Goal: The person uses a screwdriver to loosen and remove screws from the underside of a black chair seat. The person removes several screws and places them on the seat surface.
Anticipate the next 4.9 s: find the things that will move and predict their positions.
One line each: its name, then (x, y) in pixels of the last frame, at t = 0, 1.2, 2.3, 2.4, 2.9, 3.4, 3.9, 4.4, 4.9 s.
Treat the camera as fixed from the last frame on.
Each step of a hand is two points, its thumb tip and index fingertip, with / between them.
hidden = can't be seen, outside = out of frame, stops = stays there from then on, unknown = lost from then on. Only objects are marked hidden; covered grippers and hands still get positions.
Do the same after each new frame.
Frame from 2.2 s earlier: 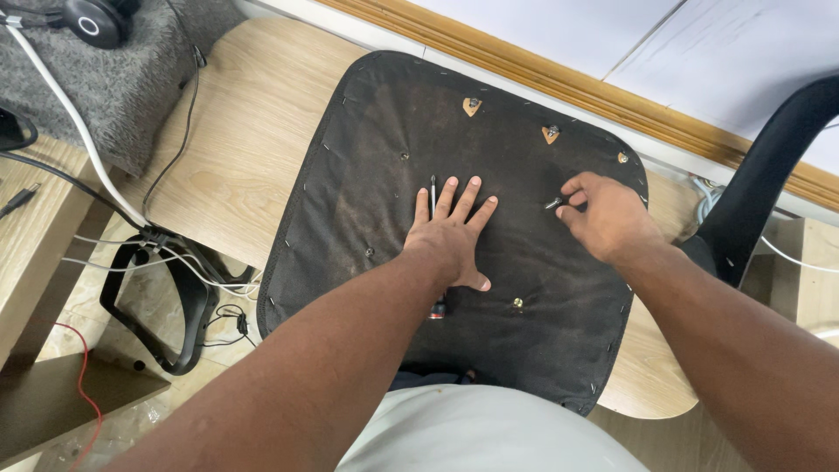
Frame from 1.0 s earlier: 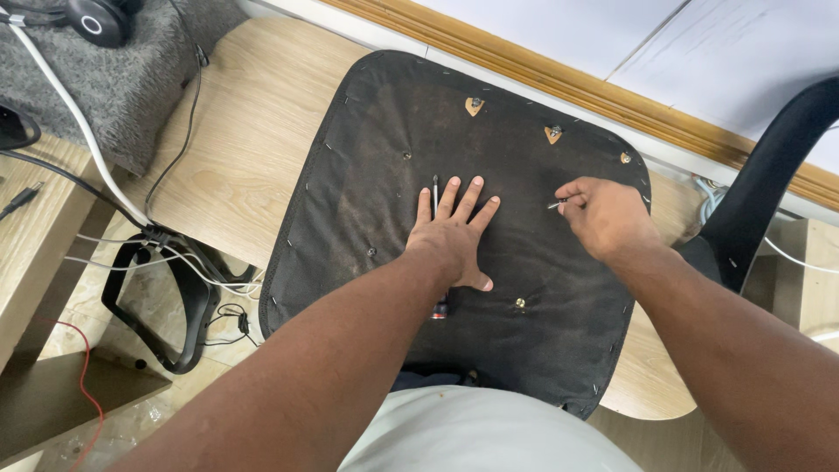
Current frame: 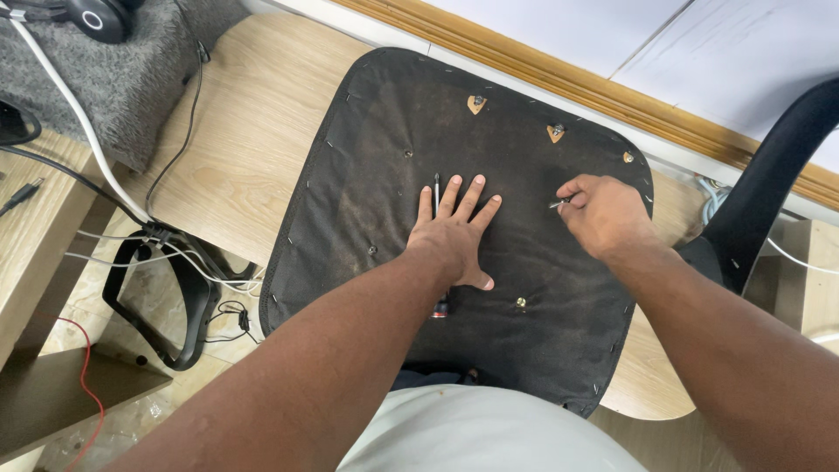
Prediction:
red and black screwdriver: (439, 246) (439, 246) (439, 246) (439, 246) (438, 268) (440, 260) (462, 241) (466, 225) (474, 232)
right hand: (561, 211)/(563, 201) (556, 208)/(566, 208) (556, 204)/(559, 193) (557, 202)/(563, 202) (556, 209)/(564, 203) (555, 214)/(556, 206) (553, 212)/(587, 199) (500, 243)/(530, 186) (559, 193)/(569, 173)

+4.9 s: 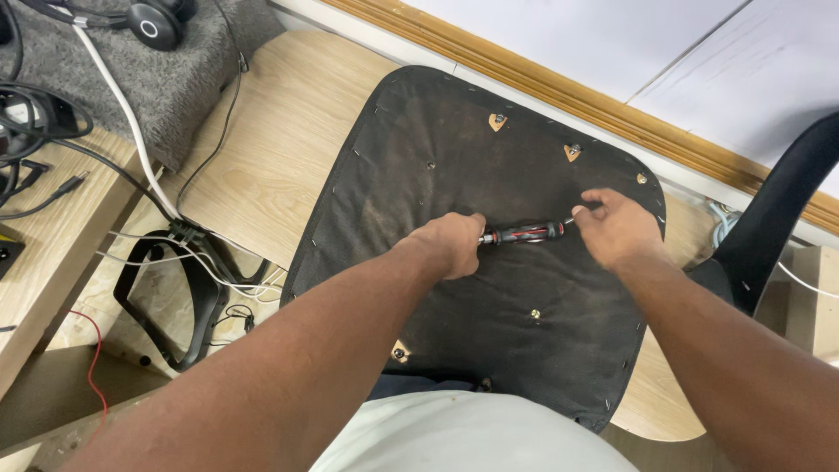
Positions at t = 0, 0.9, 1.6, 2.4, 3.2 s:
left hand: (464, 253)/(473, 236) (434, 256)/(437, 244) (448, 263)/(446, 252) (465, 254)/(456, 248) (439, 255)/(438, 243)
right hand: (574, 212)/(584, 193) (568, 216)/(582, 209) (571, 226)/(570, 217) (569, 225)/(582, 221) (571, 225)/(582, 207)

